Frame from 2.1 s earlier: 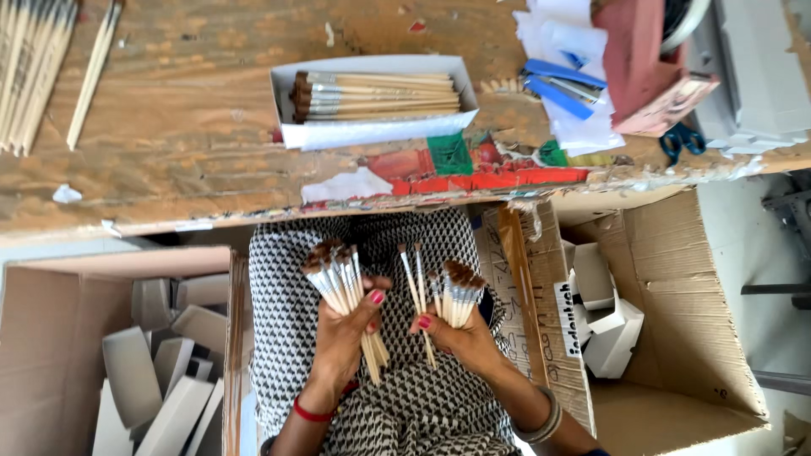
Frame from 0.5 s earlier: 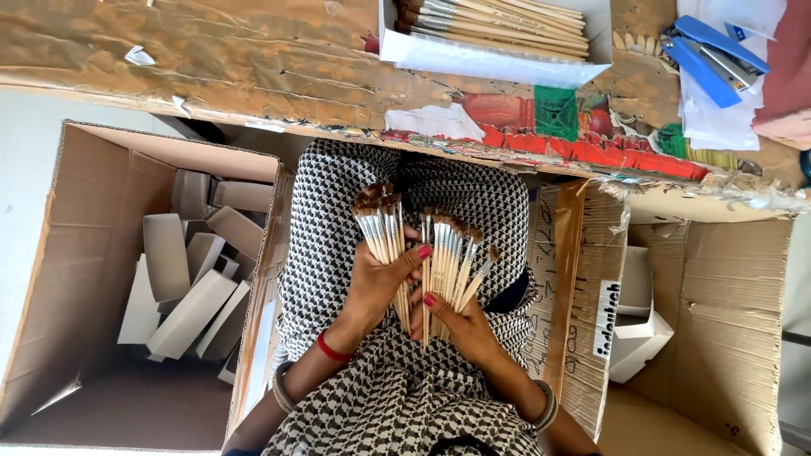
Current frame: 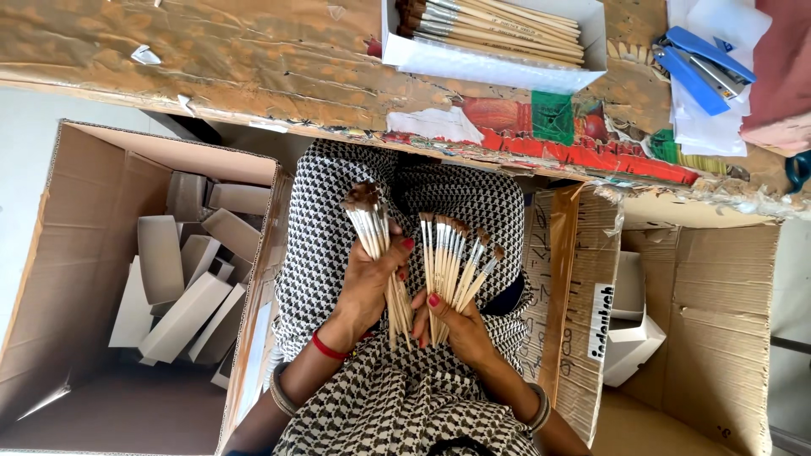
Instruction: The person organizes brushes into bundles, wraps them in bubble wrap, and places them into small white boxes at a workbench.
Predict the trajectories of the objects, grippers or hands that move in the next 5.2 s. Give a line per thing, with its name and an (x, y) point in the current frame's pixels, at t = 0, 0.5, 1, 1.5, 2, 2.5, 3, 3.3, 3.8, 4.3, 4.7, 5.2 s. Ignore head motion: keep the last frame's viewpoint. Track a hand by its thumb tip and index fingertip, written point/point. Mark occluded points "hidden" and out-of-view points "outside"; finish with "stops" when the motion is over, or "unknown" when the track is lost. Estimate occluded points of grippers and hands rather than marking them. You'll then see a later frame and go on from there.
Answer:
large bundle of paintbrushes: (380, 251) (392, 250) (413, 253) (417, 255) (421, 259) (427, 264) (435, 265) (421, 258) (400, 261) (347, 283) (315, 267) (304, 263)
small bunch of paintbrushes: (451, 269) (460, 273) (464, 279) (466, 278) (468, 283) (476, 283) (480, 285) (478, 284) (480, 298) outside hidden hidden
left hand: (406, 243)/(406, 236) (422, 247)/(420, 236) (440, 256)/(442, 248) (447, 261)/(448, 251) (454, 260)/(455, 239) (457, 267)/(457, 250) (470, 270)/(471, 251) (457, 255)/(452, 236) (433, 261)/(429, 247) (373, 266)/(366, 261) (337, 249)/(328, 246) (322, 241)/(318, 237)
right hand: (435, 298)/(413, 306) (441, 299)/(419, 306) (443, 299)/(423, 307) (446, 298)/(422, 314) (449, 299)/(422, 324) (457, 302)/(430, 331) (465, 308)/(433, 360) (469, 302)/(440, 356) (457, 309)/(437, 345) outside outside outside

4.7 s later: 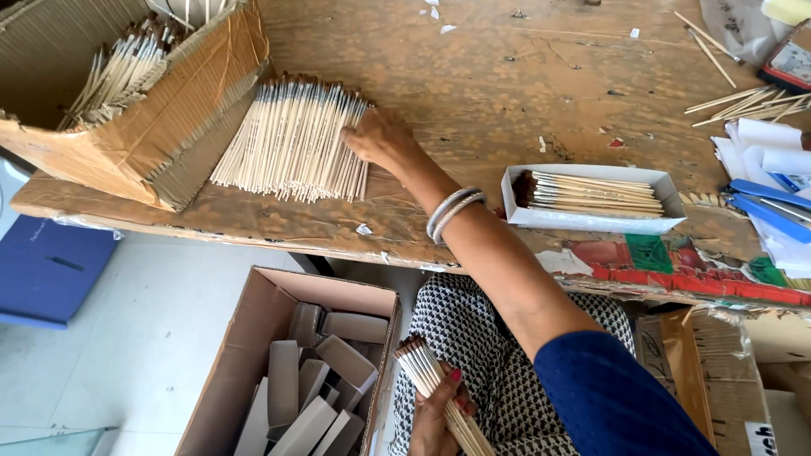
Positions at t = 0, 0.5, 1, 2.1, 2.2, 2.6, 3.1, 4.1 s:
large bundle of paintbrushes: (440, 393) (434, 388) (437, 384) (507, 401) (518, 401) (492, 397) (414, 391) (360, 223)
handful of paintbrushes: hidden (414, 93) (521, 339) (554, 424) (556, 422) (588, 357) (394, 154) (394, 154)
left hand: (461, 376)/(451, 372) (451, 367)/(445, 364) (454, 369)/(449, 361) (536, 404)/(523, 379) (546, 410)/(535, 383) (528, 402)/(519, 389) (430, 375)/(422, 362) (379, 220)/(372, 203)
right hand: (340, 127)/(368, 147) (410, 82)/(410, 64) (528, 367)/(507, 365) (550, 440)/(534, 453) (550, 439)/(535, 455) (570, 388)/(547, 382) (378, 220)/(373, 182) (765, 247)/(770, 203)

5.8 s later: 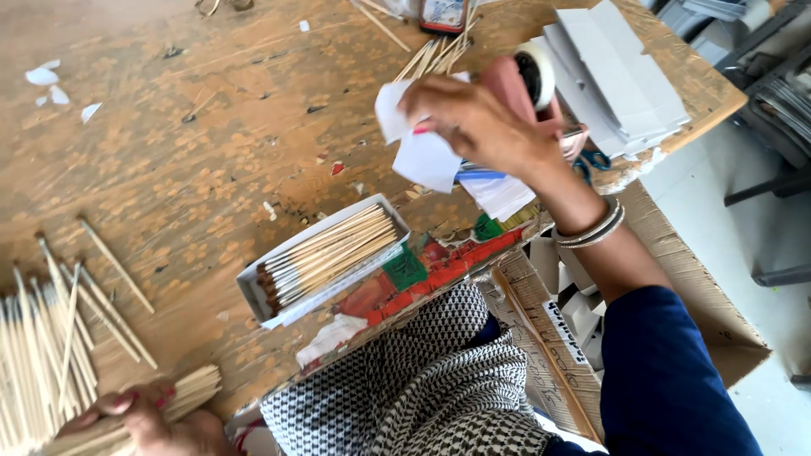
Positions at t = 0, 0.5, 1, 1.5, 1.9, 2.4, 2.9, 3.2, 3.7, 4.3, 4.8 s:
large bundle of paintbrushes: (133, 418) (26, 443) (223, 226) (249, 229) (269, 239) (328, 247) (311, 270) (302, 269) (318, 277) stops
small white cardboard box: (324, 261) (324, 261) (324, 261) (324, 261) (324, 261) (324, 261) (324, 261) (309, 277) (318, 274) (324, 275) (319, 281)
white paper slip: (418, 139) (279, 261) (298, 268) (341, 247) (329, 260) (240, 282) (240, 282) (240, 282) hidden hidden hidden
left hand: (127, 394)/(76, 419) (136, 359)/(86, 371) (264, 230)/(255, 215) (280, 239)/(268, 217) (285, 250)/(277, 231) (339, 272)/(305, 234) (339, 276)/(309, 241) (314, 278)/(310, 240) (261, 341)/(220, 278) (280, 349)/(238, 280) (269, 362)/(217, 283)
right hand: (438, 111)/(422, 121) (298, 274)/(286, 280) (305, 289)/(270, 258) (291, 282)/(277, 260) (318, 270)/(313, 249) (397, 209)/(387, 171) (387, 252)/(377, 187) (329, 321)/(327, 233) (400, 261)/(370, 199) (402, 265)/(376, 205) (411, 271)/(379, 204)

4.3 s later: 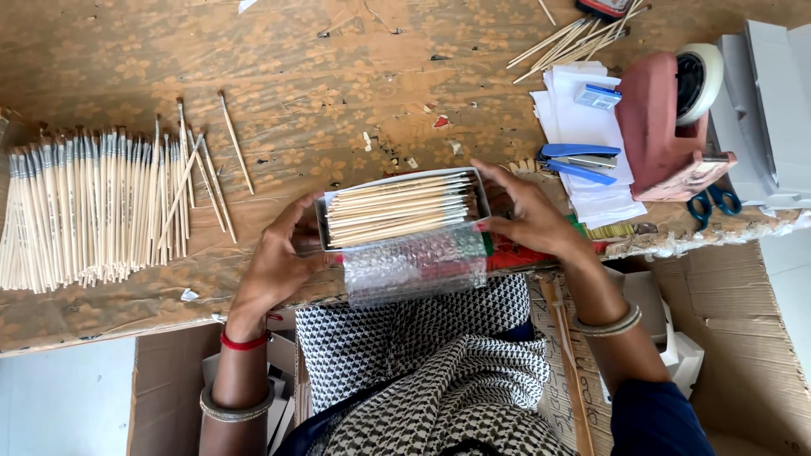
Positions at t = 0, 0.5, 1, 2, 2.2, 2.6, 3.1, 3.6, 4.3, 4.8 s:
white paper sheet: hidden hidden (591, 182) (591, 182) (591, 182) (592, 186) (594, 177) (606, 182) (625, 179) (608, 197)
blue stapler: (579, 162) (579, 162) (579, 162) (597, 127) (599, 126) (602, 127) (599, 114) (608, 118) (591, 152) (591, 152)
left hand: (344, 267)/(326, 194) (331, 275)/(310, 189) (362, 219)/(355, 176) (565, 137)/(572, 121) (567, 145)/(576, 122) (564, 146)/(581, 121) (563, 139)/(569, 116) (563, 148)/(585, 122) (585, 190)/(607, 169) (577, 211)/(587, 196)

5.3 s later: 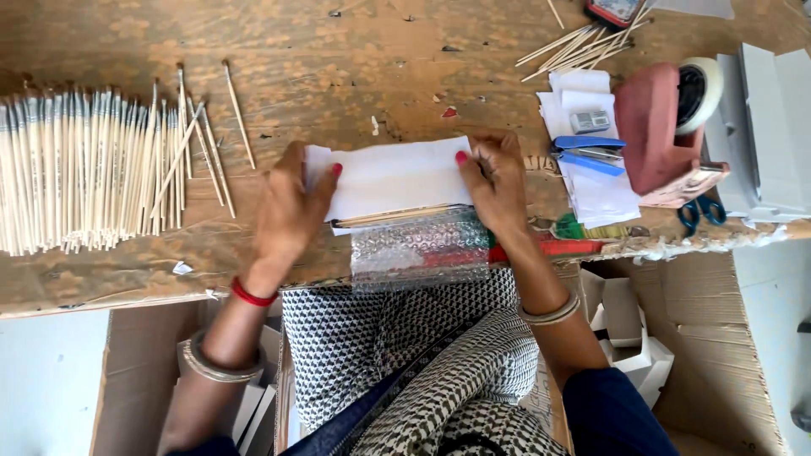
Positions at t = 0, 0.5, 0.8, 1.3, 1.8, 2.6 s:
small white cardboard box: (399, 213) (399, 213) (399, 213) (399, 213) (399, 213) (400, 192)
white paper sheet: (393, 180) (405, 185) (400, 188) (405, 193) (401, 195) (405, 186)
bubble wrap piece: (418, 251) (418, 251) (418, 251) (418, 251) (418, 251) (403, 176)
left hand: (335, 172)/(319, 158) (358, 193)/(381, 163) (426, 201)/(412, 166) (432, 224)/(390, 173) (336, 259)/(355, 188) (349, 164)/(320, 128)
right hand: (462, 157)/(475, 168) (470, 168)/(481, 176) (470, 168)/(480, 176) (405, 242)/(411, 167) (479, 233)/(427, 191) (451, 157)/(450, 132)

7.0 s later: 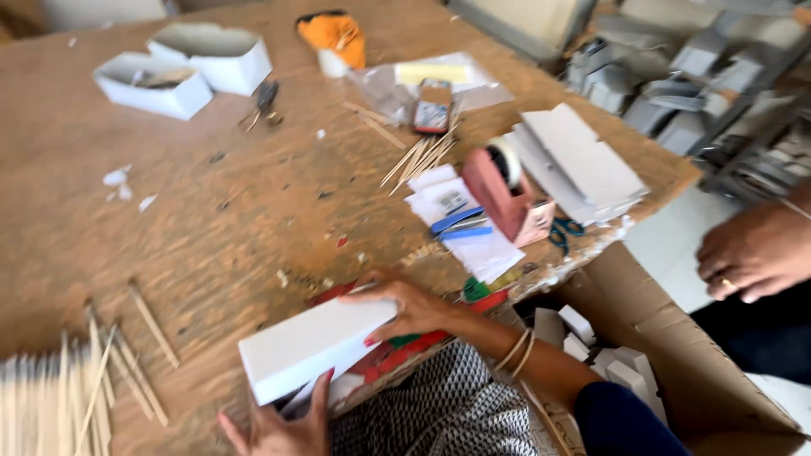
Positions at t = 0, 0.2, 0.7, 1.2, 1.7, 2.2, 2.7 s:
small white cardboard box: (317, 345) (306, 355) (319, 345) (320, 343) (322, 342) (312, 348) (309, 329)
left hand: (321, 383)/(251, 380) (281, 406)/(245, 411) (263, 421)/(263, 416) (258, 417)/(258, 414) (258, 415)/(257, 412) (323, 356)/(293, 317) (319, 371)/(312, 312)
right hand: (371, 345)/(341, 299) (357, 355)/(314, 316) (284, 409)/(227, 376) (281, 397)/(226, 370) (282, 394)/(232, 371) (339, 382)/(315, 326) (319, 320)/(310, 298)

